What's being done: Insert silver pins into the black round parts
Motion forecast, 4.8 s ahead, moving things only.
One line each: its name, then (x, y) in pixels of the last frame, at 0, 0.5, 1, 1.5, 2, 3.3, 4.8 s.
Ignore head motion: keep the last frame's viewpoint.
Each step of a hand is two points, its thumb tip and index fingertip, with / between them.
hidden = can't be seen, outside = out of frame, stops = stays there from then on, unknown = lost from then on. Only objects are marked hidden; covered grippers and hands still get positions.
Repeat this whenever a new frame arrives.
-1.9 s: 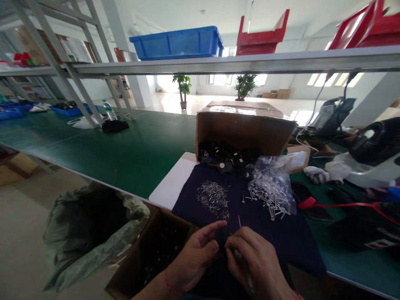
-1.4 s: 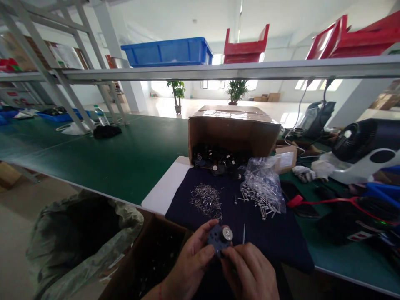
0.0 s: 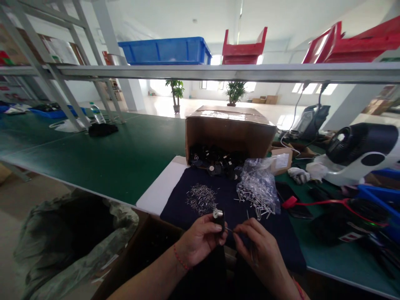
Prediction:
black plastic part with silver wheel: (219, 221) (221, 217) (228, 218) (229, 217) (230, 218) hidden hidden
thin metal awl with wooden handle: (247, 212) (247, 214) (250, 225) (239, 221) (238, 222) (245, 228) (212, 247)
left hand: (224, 230)/(223, 222) (226, 228)/(225, 221) (230, 230)/(230, 224) (229, 231)/(231, 225) (230, 232)/(232, 226) (128, 218)/(127, 217) (177, 268)/(189, 266)
right hand: (237, 232)/(233, 235) (234, 228)/(230, 229) (254, 205)/(254, 226) (245, 195)/(246, 214) (243, 199)/(245, 220) (260, 208)/(258, 226) (203, 290)/(195, 268)

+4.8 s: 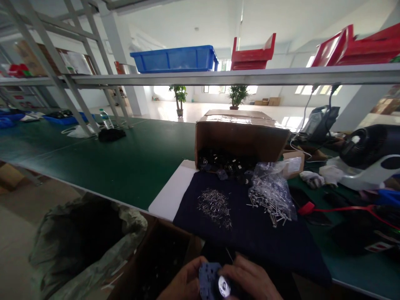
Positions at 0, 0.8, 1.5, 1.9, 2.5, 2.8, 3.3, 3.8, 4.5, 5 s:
black plastic part with silver wheel: (214, 282) (213, 262) (216, 253) (220, 249) (222, 247) (224, 248) (234, 246) (230, 240) (235, 232) (239, 229)
thin metal awl with wooden handle: (231, 257) (236, 207) (242, 208) (241, 229) (238, 230) (240, 234) (259, 249) (263, 238) (269, 225) (268, 223)
left hand: (197, 280)/(207, 277) (203, 267)/(213, 247) (207, 254)/(214, 239) (217, 258)/(220, 235) (222, 264)/(224, 233) (224, 270)/(222, 231) (235, 258)/(234, 236) (246, 254)/(238, 246) (244, 240)/(240, 233) (248, 239)/(246, 234)
right hand: outside/(215, 279) (233, 226)/(227, 226) (236, 225)/(234, 230) (232, 251)/(230, 264) (234, 255)/(228, 263) (236, 259)/(229, 268) (251, 274)/(236, 266) (273, 228)/(276, 232) (257, 245)/(254, 248) (255, 239)/(252, 238)

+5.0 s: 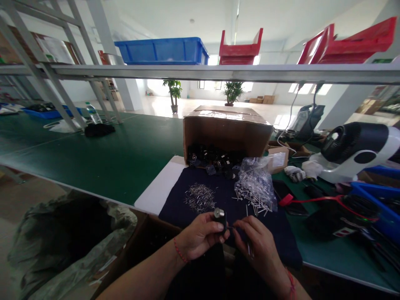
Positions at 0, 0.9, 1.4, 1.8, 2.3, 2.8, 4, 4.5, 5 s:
black plastic part with silver wheel: (219, 219) (231, 215) (233, 215) (234, 218) (184, 226) hidden hidden hidden hidden
black plastic part with silver wheel: hidden hidden hidden hidden hidden hidden (201, 237) (189, 250) (187, 245)
thin metal awl with wooden handle: (248, 213) (243, 220) (252, 214) (253, 220) (250, 224) (248, 222) (228, 231) hidden hidden
left hand: (226, 228)/(226, 223) (234, 229)/(236, 225) (234, 230)/(236, 227) (232, 231)/(236, 230) (189, 235)/(190, 230) (145, 260)/(138, 269) (201, 227)/(207, 233) (177, 248)/(191, 236) (178, 242)/(189, 231)
right hand: (235, 228)/(232, 227) (249, 194)/(254, 214) (242, 203)/(255, 226) (242, 208)/(250, 235) (266, 206)/(270, 229) (261, 206)/(264, 227) (210, 247)/(207, 237) (213, 229)/(207, 228) (227, 221)/(215, 219)

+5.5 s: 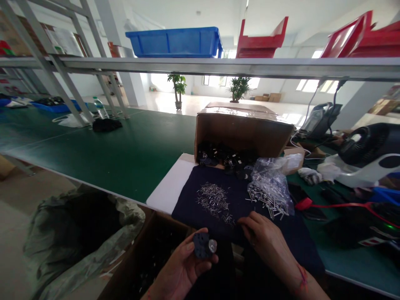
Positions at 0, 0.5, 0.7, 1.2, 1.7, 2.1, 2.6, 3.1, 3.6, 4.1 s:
black plastic part with silver wheel: (204, 247) (206, 247) (210, 246) (225, 247) (230, 251) (230, 246) (237, 246) (241, 242) (240, 237) (242, 228)
thin metal awl with wooden handle: hidden hidden hidden (251, 231) (253, 233) (247, 233) (265, 246) (288, 230) hidden hidden
left hand: (196, 243)/(206, 231) (197, 242)/(208, 232) (201, 241)/(211, 232) (220, 248)/(226, 233) (225, 253)/(230, 236) (228, 262)/(229, 229) (233, 260)/(232, 227) (254, 259)/(248, 247) (254, 253)/(246, 244) (251, 238)/(248, 226)
right hand: (246, 225)/(238, 225) (235, 223)/(230, 224) (236, 222)/(234, 227) (236, 253)/(232, 261) (242, 257)/(237, 265) (240, 254)/(235, 263) (249, 266)/(242, 262) (273, 245)/(263, 234) (274, 215)/(270, 217) (266, 234)/(262, 232)

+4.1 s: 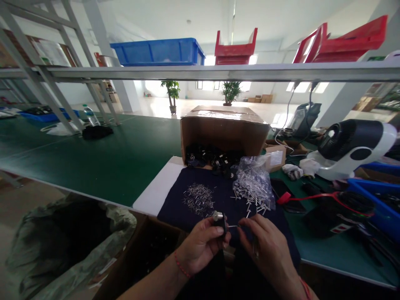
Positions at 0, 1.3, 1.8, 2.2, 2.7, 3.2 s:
black plastic part with silver wheel: (219, 223) (230, 215) (232, 217) (232, 221) (193, 248) hidden
left hand: (226, 231)/(226, 221) (232, 230)/(234, 223) (232, 231)/(235, 225) (233, 232)/(235, 226) (196, 257)/(196, 251) (142, 262)/(144, 265)
right hand: (242, 227)/(239, 226) (258, 195)/(259, 216) (248, 194)/(250, 215) (248, 202)/(249, 223) (268, 201)/(266, 222) (263, 205)/(265, 222)

